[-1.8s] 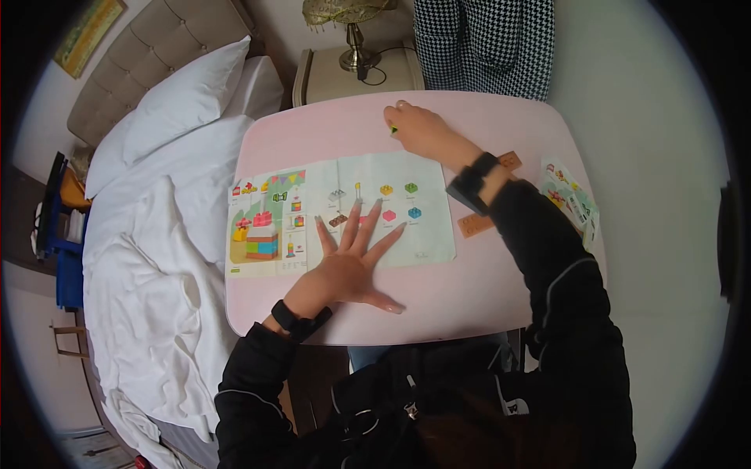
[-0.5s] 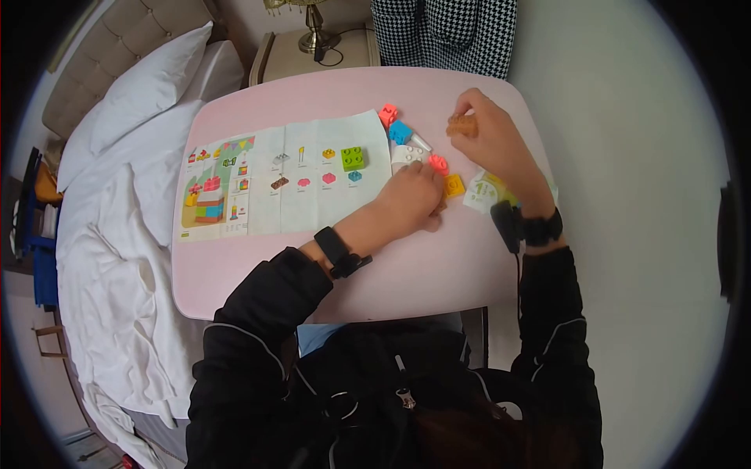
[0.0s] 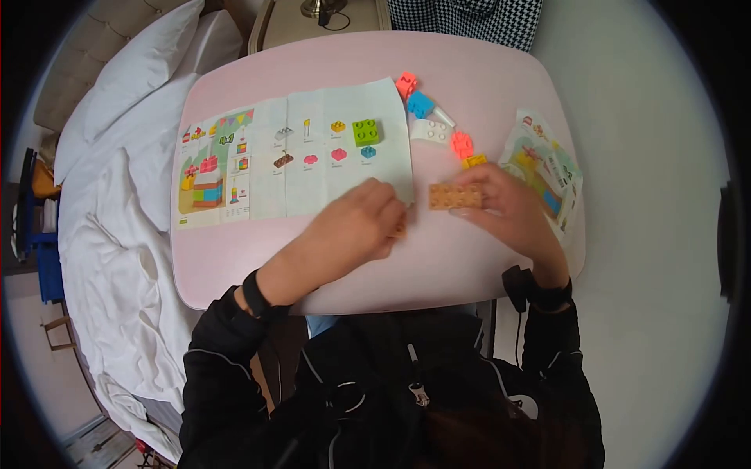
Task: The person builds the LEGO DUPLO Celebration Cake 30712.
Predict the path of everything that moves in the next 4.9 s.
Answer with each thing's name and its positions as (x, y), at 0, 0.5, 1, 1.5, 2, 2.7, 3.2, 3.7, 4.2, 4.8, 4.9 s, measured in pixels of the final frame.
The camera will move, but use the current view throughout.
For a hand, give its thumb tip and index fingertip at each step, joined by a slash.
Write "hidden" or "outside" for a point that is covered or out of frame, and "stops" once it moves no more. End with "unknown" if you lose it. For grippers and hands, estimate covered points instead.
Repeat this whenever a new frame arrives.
green square brick: (367, 132) (367, 132) (367, 133) (361, 136) (356, 129) (352, 202) (356, 196) (350, 197) (358, 193) (361, 189) (365, 189)
brown 2x4 plate: (400, 226) (379, 201) (369, 193) stops
brown 2x4 plate: (455, 196) (413, 188) stops
white curved brick: (431, 131) (431, 131) (423, 129) (431, 120) (438, 112) (430, 125) (425, 153) (425, 153) (425, 153) (432, 166) (419, 184)
blue square brick: (420, 106) (420, 106) (420, 106) (413, 105) (430, 93) stops
white toy candle with yellow flame: (441, 116) (441, 116) (441, 116) (441, 116) (441, 116) (441, 116) (527, 70) (488, 69) (403, 108) (403, 118) (403, 118)
left hand: (382, 242)/(401, 214) (380, 214)/(384, 185) (372, 142)/(369, 117) (364, 147)/(364, 122) (361, 138)/(362, 115) (358, 214)/(355, 182) (359, 209)/(362, 172) (352, 209)/(354, 173) (353, 206)/(357, 173) (360, 203)/(369, 172) (362, 201)/(372, 171)
right hand: (461, 205)/(463, 180) (422, 198)/(417, 175) (425, 141)/(424, 116) (416, 111)/(396, 80) (429, 82)/(421, 60) (436, 131)/(434, 109) (523, 67)/(532, 56) (483, 73)/(486, 70) (425, 112)/(431, 93) (445, 175)/(440, 151) (432, 192)/(424, 169)

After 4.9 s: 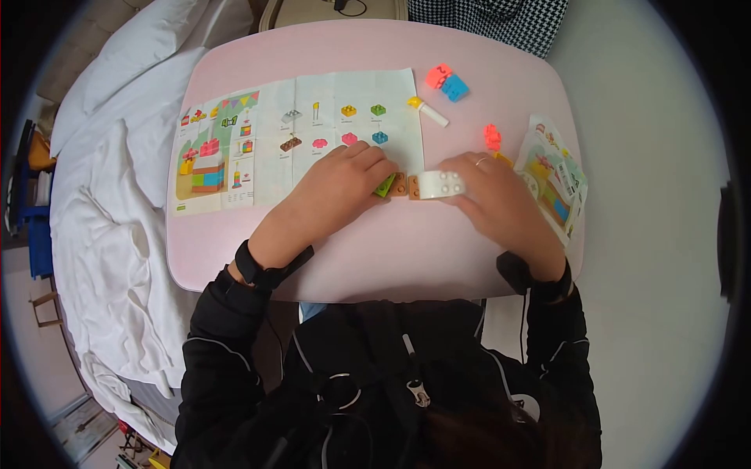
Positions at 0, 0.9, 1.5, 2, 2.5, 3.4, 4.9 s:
green square brick: (384, 184) (372, 195) (381, 190) (334, 177) stops
brown 2x4 plate: (397, 184) (393, 194) (396, 191) (387, 187) (400, 201) (423, 215) (423, 208)
brown 2x4 plate: (418, 186) (432, 187) (435, 190) (436, 190) (439, 188) (429, 193) (420, 183)
white curved brick: (441, 184) (442, 216) (441, 217) (446, 145) (447, 146) (447, 146) (443, 189)
left hand: (380, 197)/(393, 167) (372, 203)/(379, 176) (381, 201)/(386, 172) (335, 193)/(337, 161) (381, 211)/(395, 187) (401, 224)/(416, 174) (405, 219)/(409, 173)
right hand: (454, 194)/(449, 169) (454, 226)/(453, 198) (454, 229)/(453, 201) (452, 154)/(455, 131) (450, 202)/(458, 181) (447, 202)/(446, 186) (449, 198)/(454, 174)

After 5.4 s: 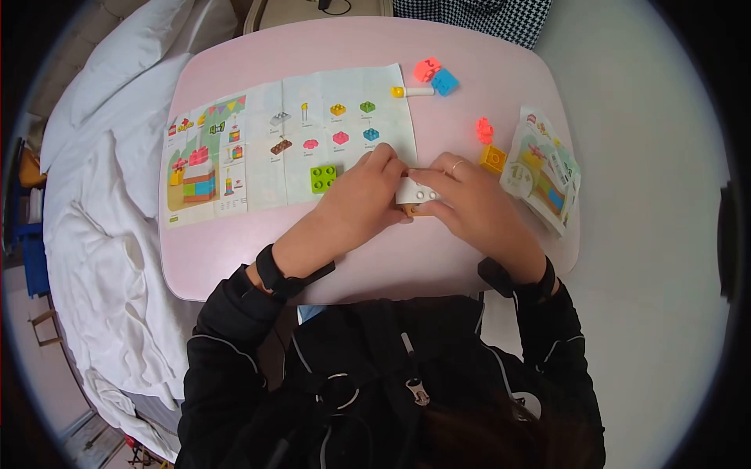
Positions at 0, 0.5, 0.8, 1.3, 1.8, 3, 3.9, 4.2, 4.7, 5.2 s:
green square brick: (324, 178) (324, 178) (324, 178) (324, 178) (336, 154) (345, 142) stops
brown 2x4 plate: (411, 210) (403, 209) (411, 207) (428, 202) (428, 202) (428, 202) (428, 202) (428, 202) hidden hidden
white curved brick: (417, 191) (411, 191) (419, 192) (427, 184) (427, 184) (427, 184) (427, 184) (427, 184) (427, 184) (441, 164)
blue square brick: (444, 82) (444, 82) (444, 82) (444, 82) (445, 81) (465, 113) (453, 220) (441, 214) (447, 202) (444, 193)
coral square brick: (427, 70) (427, 70) (427, 70) (427, 70) (427, 70) (374, 153) (398, 223) (413, 217) (418, 200) (421, 193)
left hand: (401, 216)/(404, 171) (402, 217)/(405, 156) (403, 218)/(409, 159) (318, 190)/(327, 139) (332, 162)/(327, 135) (372, 175)/(383, 137) (397, 236)/(399, 204) (408, 230)/(413, 201) (413, 212)/(409, 187) (417, 202)/(418, 172)
right hand: (429, 204)/(418, 176) (419, 204)/(411, 172) (418, 208)/(412, 174) (505, 134)/(507, 107) (456, 91)/(452, 62) (469, 119)/(467, 97) (464, 235)/(458, 206) (452, 225)/(449, 203) (451, 203)/(454, 181) (448, 198)/(447, 176)

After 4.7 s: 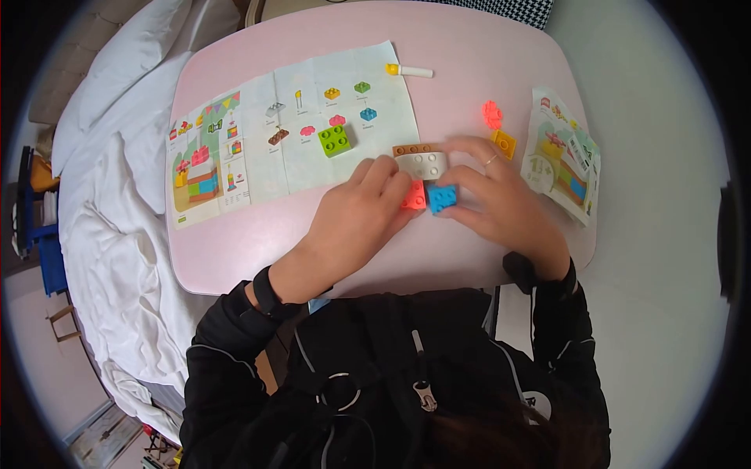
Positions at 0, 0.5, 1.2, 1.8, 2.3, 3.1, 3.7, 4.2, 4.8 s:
green square brick: (337, 141) (337, 141) (337, 141) (337, 141) (339, 132) (385, 254) (395, 197) (442, 190) (445, 163)
brown 2x4 plate: (417, 149) hidden hidden hidden (454, 216) (447, 204) (447, 204) (462, 189) hidden
white curved brick: (422, 165) (431, 157) (440, 158) (439, 157) (431, 207) (430, 205) (430, 205) (461, 172) (462, 145)
blue square brick: (442, 198) (441, 187) (443, 187) (439, 187) (404, 210) (402, 207) (402, 207) hidden hidden
coral square brick: (413, 195) (417, 187) (417, 185) (420, 183) (407, 183) (408, 181) (408, 181) (460, 146) (457, 121)
yellow square brick: (503, 144) (503, 144) (503, 144) (503, 144) (503, 144) (473, 179) (486, 196) (484, 195) (475, 167)
left hand: (409, 208)/(402, 182) (413, 197)/(412, 165) (416, 196)/(423, 169) (402, 195)/(411, 164) (341, 146)/(347, 102) (373, 269)/(389, 238) (393, 213)/(399, 179) (428, 198)/(443, 164) (435, 173)/(444, 135)
right hand: (449, 198)/(451, 175) (447, 193)/(445, 169) (440, 180)/(439, 146) (439, 179)/(439, 145) (433, 191)/(453, 186) (474, 177)/(464, 162) (491, 202)/(481, 167) (474, 206)/(490, 180) (468, 179)/(486, 163)

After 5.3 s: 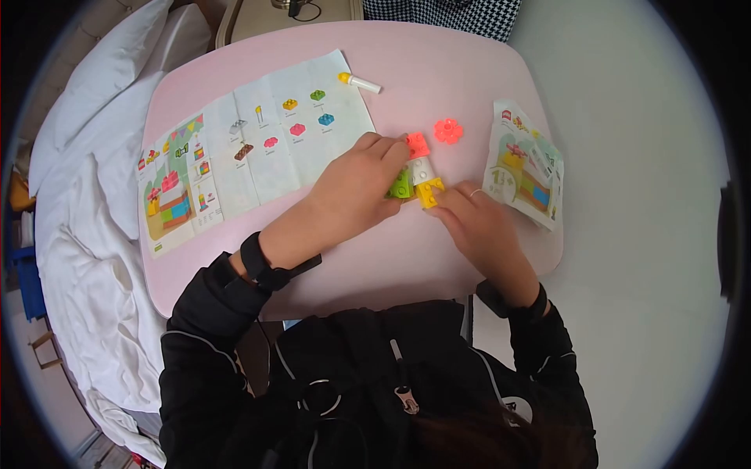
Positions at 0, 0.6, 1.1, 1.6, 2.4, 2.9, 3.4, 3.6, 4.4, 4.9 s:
green square brick: (400, 184) (400, 199) (405, 200) (407, 199) (397, 203) stops
white curved brick: (421, 170) (410, 173) (409, 175) (408, 174) (402, 180) (402, 180) (402, 180) (402, 180) hidden hidden
coral flower piece: (448, 131) (448, 131) (448, 131) (448, 131) (439, 126) (428, 164) (414, 174) (418, 169) (419, 186) (420, 178)
white toy candle with yellow flame: (360, 82) (360, 82) (360, 82) (360, 82) (385, 67) (392, 125) (390, 128) (393, 137) (402, 156) (402, 150)
left hand: (393, 194)/(402, 156) (384, 213)/(397, 186) (387, 216)/(395, 190) (381, 217)/(386, 198) (366, 72)/(377, 60) (398, 147)/(394, 124) (408, 150)/(394, 131) (411, 166)/(394, 140) (419, 195)/(407, 160) (421, 189)/(409, 154)
right hand: (435, 211)/(445, 200) (417, 213)/(414, 142) (419, 216)/(417, 148) (420, 211)/(416, 149) (448, 131)/(444, 124) (442, 147)/(432, 148) (423, 160)/(414, 157) (427, 155)/(418, 151) (432, 193)/(424, 180) (433, 185)/(427, 166)

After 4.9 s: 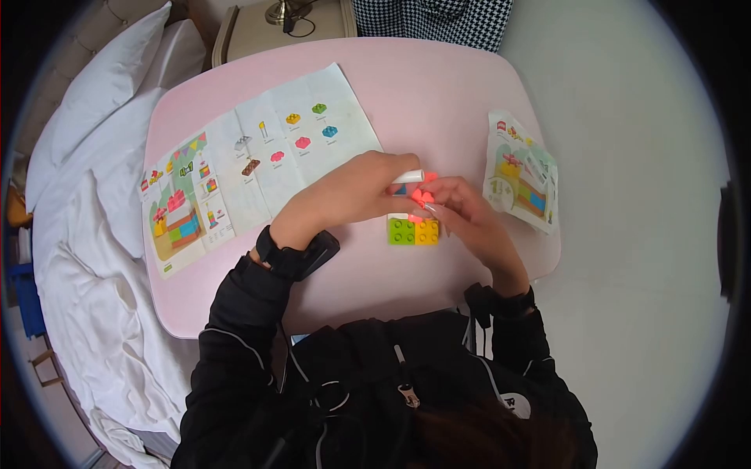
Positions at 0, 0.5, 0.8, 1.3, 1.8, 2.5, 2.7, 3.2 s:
green square brick: (401, 231) (401, 231) (401, 231) (401, 231) (401, 231) (409, 222) (414, 225) (411, 217)
blue square brick: (400, 189) (400, 189) (400, 189) hidden hidden (413, 178) (413, 177) hidden
yellow square brick: (427, 231) (427, 231) (427, 231) (427, 231) (429, 228) (431, 224) (436, 223) (434, 217)
white toy candle with yellow flame: (407, 177) (402, 179) (401, 179) (402, 176) (421, 166) (450, 166) (437, 168) (437, 160)
left hand: (423, 211)/(411, 177) (415, 208)/(406, 177) (417, 212)/(407, 179) (417, 212)/(405, 174) (427, 230)/(447, 108) (410, 228)/(449, 135) (407, 236)/(443, 131) (403, 230)/(444, 129)
right hand: (433, 206)/(427, 188) (431, 203)/(425, 185) (429, 189)/(424, 176) (431, 179)/(429, 170) (416, 209)/(410, 175) (439, 169)/(449, 160) (429, 169)/(442, 156) (450, 176)/(454, 150)

